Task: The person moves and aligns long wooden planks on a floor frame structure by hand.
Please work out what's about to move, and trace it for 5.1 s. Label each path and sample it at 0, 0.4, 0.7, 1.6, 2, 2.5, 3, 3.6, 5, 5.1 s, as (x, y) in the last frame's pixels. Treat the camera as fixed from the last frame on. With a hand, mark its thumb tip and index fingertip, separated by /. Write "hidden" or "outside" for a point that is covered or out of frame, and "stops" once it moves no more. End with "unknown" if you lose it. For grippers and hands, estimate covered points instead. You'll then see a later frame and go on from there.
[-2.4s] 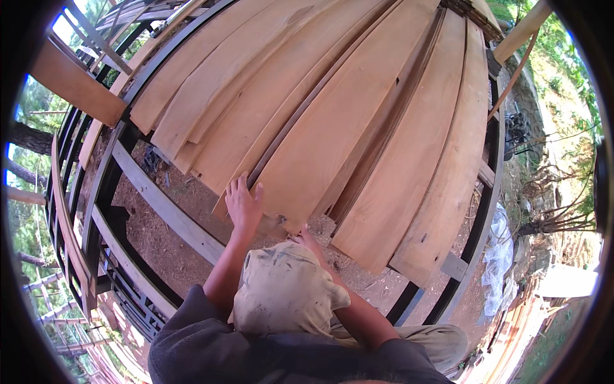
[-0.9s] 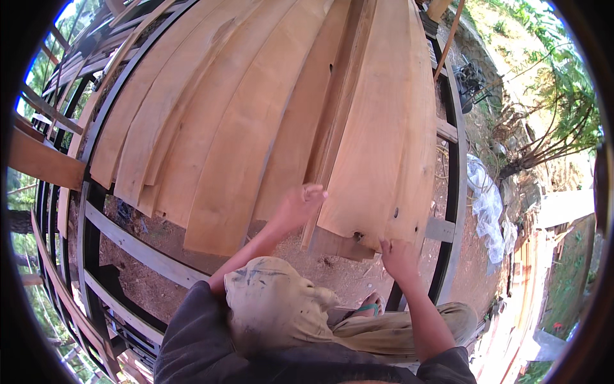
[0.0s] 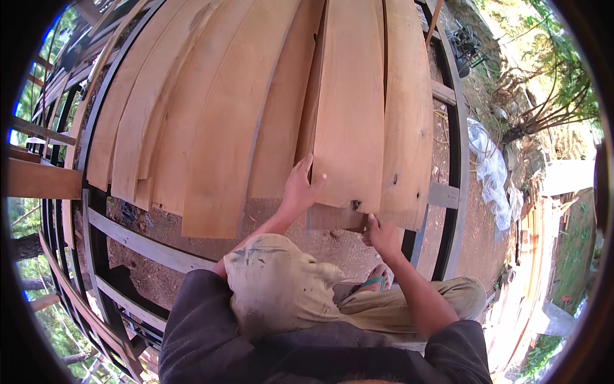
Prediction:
wooden plank with a dark knot at its end: (353, 86) (349, 94) (354, 87) (346, 64) stops
long golden wooden plank: (240, 91) (240, 91) (240, 91) (220, 89) (235, 82) (246, 70) (301, 73) (406, 66) (390, 72) (400, 72)
wooden plank with a small hole near its edge: (286, 94) (286, 94) (286, 94) (286, 94) (286, 94) (286, 94) (286, 94) (286, 94) (286, 94) (270, 86)
left hand: (320, 174)/(307, 155) (312, 158)/(300, 146) (325, 170)/(304, 154) (195, 217)/(188, 224) (204, 217)/(198, 234) (232, 228)/(222, 235) (247, 211)/(248, 213) (272, 204)/(276, 205) (281, 199)/(281, 200) (259, 196)/(263, 200)
right hand: (370, 213)/(364, 233) (369, 203)/(377, 216) (388, 203)/(404, 194) (382, 209)/(403, 194) (382, 210)/(402, 194) (320, 194)/(328, 179) (309, 177)/(318, 171) (445, 169)/(448, 162) (400, 203)/(410, 190) unknown

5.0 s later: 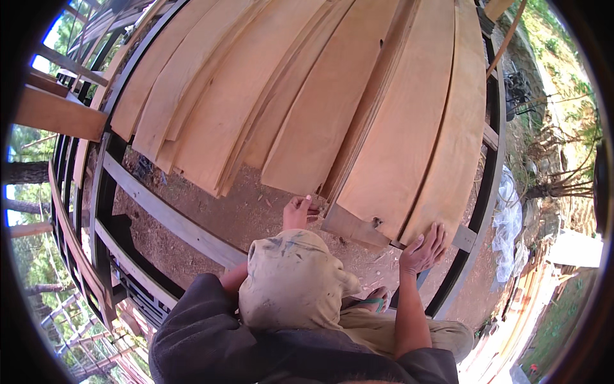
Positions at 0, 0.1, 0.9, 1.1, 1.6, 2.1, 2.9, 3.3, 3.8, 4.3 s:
wooden plank with a small hole near its edge: (341, 86) (335, 83) (405, 85) (430, 87) (472, 103) (474, 111) (465, 101) stops
pinkish wooden plank with a small round knot: hidden hidden (350, 74) (350, 74) (350, 74) (350, 74) (350, 74) (344, 72) (342, 68) (320, 57)
left hand: (309, 196)/(308, 197) (288, 187)/(290, 191) (319, 203)/(327, 200) (356, 213)/(365, 211) (327, 180)/(338, 186) (321, 176)/(332, 179) (292, 177)/(295, 182) (291, 166)/(291, 168) stops

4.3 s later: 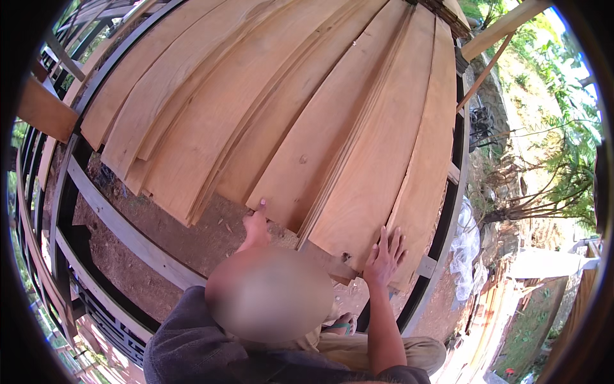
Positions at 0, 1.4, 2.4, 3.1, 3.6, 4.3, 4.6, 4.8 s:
pinkish wooden plank with a small round knot: (329, 113) (318, 121) (322, 121) (320, 122) (312, 133) (302, 138) stops
left hand: (264, 201)/(263, 201) (232, 217)/(237, 216) (242, 223)/(243, 218) (242, 224)/(243, 220) (254, 231)/(263, 234) (249, 231)/(252, 230) stops

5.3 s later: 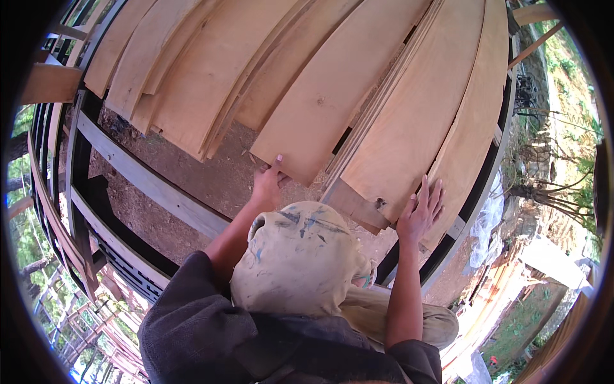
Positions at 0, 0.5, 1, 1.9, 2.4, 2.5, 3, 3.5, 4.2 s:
pinkish wooden plank with a small round knot: (345, 62) (350, 60) (345, 60) (361, 51) (362, 43) (361, 45) (366, 50) stops
small stack of long wooden planks: (228, 53) (228, 53) (228, 53) (228, 53) (228, 53) (228, 53) (228, 53) (228, 53) (255, 17)
left hand: (281, 156)/(283, 157) (287, 152)/(289, 155) (284, 155)/(284, 154) (295, 149)/(297, 151) (298, 147)/(300, 150) (298, 148)/(300, 151) (266, 128)/(266, 128) (173, 164)/(182, 160) (175, 109)/(176, 123)

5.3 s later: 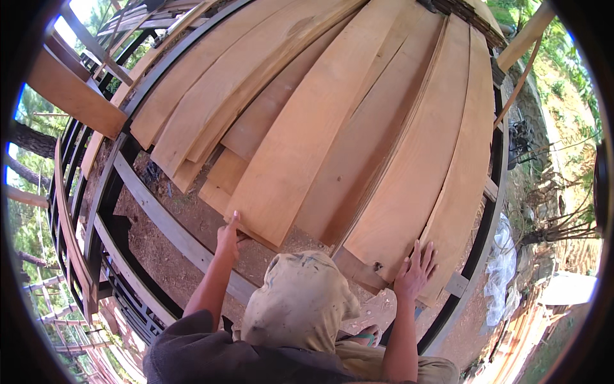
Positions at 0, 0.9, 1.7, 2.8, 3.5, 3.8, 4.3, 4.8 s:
small stack of long wooden planks: (312, 110) (312, 121) (313, 127) (378, 124) (386, 132) (385, 139) (390, 148) (408, 160)
left hand: (239, 209)/(245, 217) (243, 204)/(224, 194) (251, 211)/(230, 203) (284, 224)/(281, 222) (293, 238)/(294, 238) (300, 246)/(300, 247) (305, 260)/(306, 261) (313, 271)/(314, 264)
right hand: (412, 260)/(422, 242) (413, 257)/(423, 239) (279, 222)/(285, 225) (334, 243)/(341, 256) (341, 265)/(361, 261) (345, 271)/(367, 265) (343, 287)/(365, 279) (356, 296)/(371, 288)

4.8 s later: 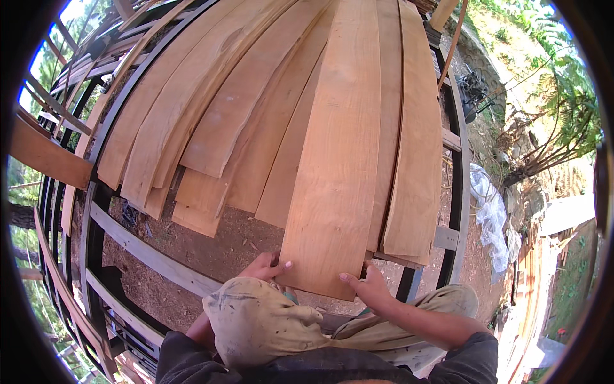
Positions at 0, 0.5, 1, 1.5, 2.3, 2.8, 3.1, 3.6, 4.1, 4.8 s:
small stack of long wooden planks: (345, 130) (368, 130) (361, 153) (358, 167) (355, 173) (370, 161) (372, 148) (370, 142) (364, 138) (367, 143)
left hand: (291, 263)/(293, 258) (312, 250)/(307, 245) (306, 234)/(299, 232) (300, 236)/(303, 218) (319, 238)/(319, 220) (334, 245)/(328, 221) (328, 247)/(322, 225) (327, 246)/(328, 226) (316, 242)/(318, 221) (325, 239)/(328, 219)
right hand: (341, 275)/(356, 264) (359, 263)/(366, 263) (356, 284)/(358, 287) (349, 286)/(352, 283) (365, 278)/(352, 285) (376, 275)/(369, 278) (369, 278)/(364, 279) (373, 275)/(363, 277) (364, 275)/(354, 278) (374, 272)/(363, 274)

